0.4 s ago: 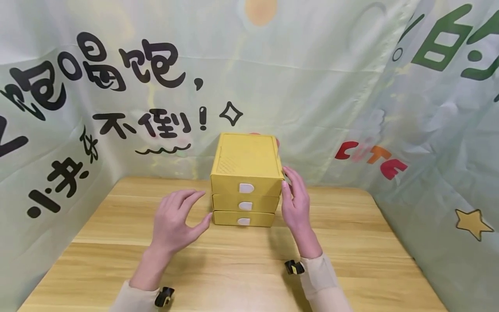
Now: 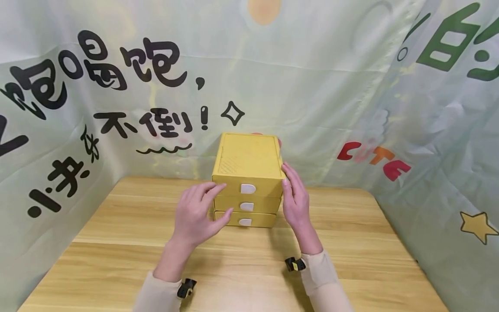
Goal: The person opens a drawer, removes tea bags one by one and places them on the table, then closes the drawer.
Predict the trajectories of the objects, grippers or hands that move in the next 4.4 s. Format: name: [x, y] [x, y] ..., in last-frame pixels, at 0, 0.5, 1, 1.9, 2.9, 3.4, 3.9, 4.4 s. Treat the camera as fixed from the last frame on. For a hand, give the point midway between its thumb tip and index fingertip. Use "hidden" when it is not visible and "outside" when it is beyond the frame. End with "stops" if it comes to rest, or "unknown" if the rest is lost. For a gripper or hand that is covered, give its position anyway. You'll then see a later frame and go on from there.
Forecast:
yellow drawer with white handle: [248, 186] [248, 186] [250, 185] [250, 186] [250, 196] [250, 201] [249, 209] [249, 217]
left hand: [231, 198] [249, 194] [255, 191] [254, 192] [253, 201] [252, 206] [251, 214] [251, 221]

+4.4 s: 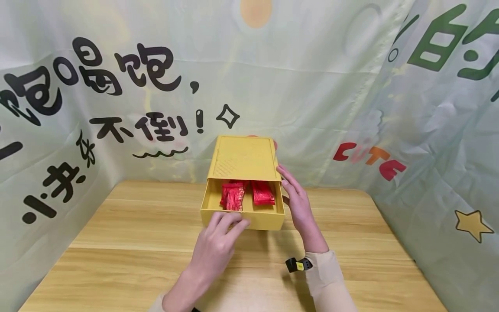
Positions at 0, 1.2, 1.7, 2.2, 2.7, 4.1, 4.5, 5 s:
left hand: [246, 223] [243, 211] [247, 197] [244, 204] [243, 206] [234, 215] [236, 213] [230, 209]

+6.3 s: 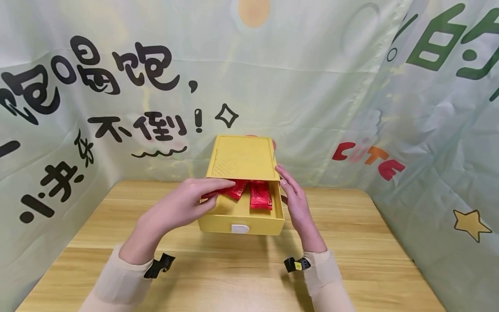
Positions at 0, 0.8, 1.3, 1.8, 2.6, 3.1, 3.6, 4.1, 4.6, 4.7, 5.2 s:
red tea bag packet: [216, 192] [189, 166] [180, 172] [172, 181] [165, 189] [160, 187] [156, 192] stops
left hand: [229, 192] [189, 172] [182, 180] [177, 181] [171, 191] [169, 197] [172, 194] [174, 180] [176, 170] [178, 169] [207, 182]

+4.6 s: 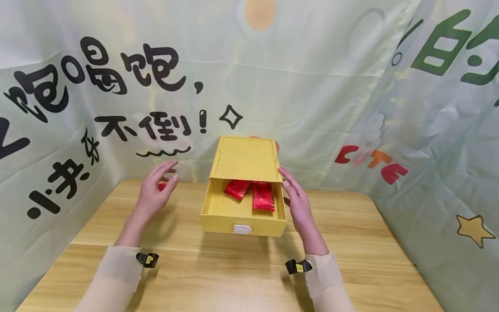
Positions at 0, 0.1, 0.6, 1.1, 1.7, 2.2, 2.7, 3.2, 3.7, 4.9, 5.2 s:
red tea bag packet: [263, 198] [263, 198] [263, 198] [263, 198] [263, 198] [264, 200] [266, 200] [262, 198] [258, 197] [250, 196] [244, 193]
left hand: [180, 169] [182, 169] [211, 182] [245, 195] [264, 205] [268, 211] [270, 206] [262, 202] [261, 199] [247, 201] [239, 199]

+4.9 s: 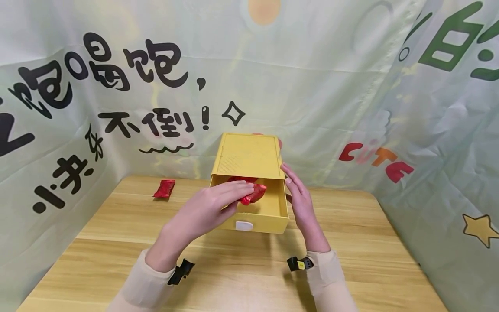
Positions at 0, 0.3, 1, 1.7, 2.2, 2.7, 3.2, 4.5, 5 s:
red tea bag packet: [252, 193] [245, 191] [205, 168] [188, 169] [186, 179] [184, 183] [185, 185] [182, 187] [181, 189]
left hand: [249, 198] [241, 197] [203, 173] [186, 174] [185, 180] [185, 183] [187, 183] [184, 191] [183, 193]

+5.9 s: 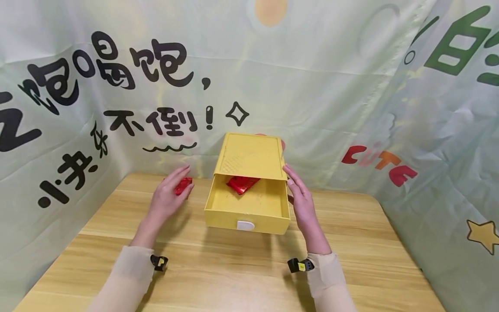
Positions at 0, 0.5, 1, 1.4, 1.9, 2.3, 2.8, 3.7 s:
left hand: [195, 178] [211, 173] [237, 185] [243, 193] [249, 195] [251, 187] [250, 185] [240, 199]

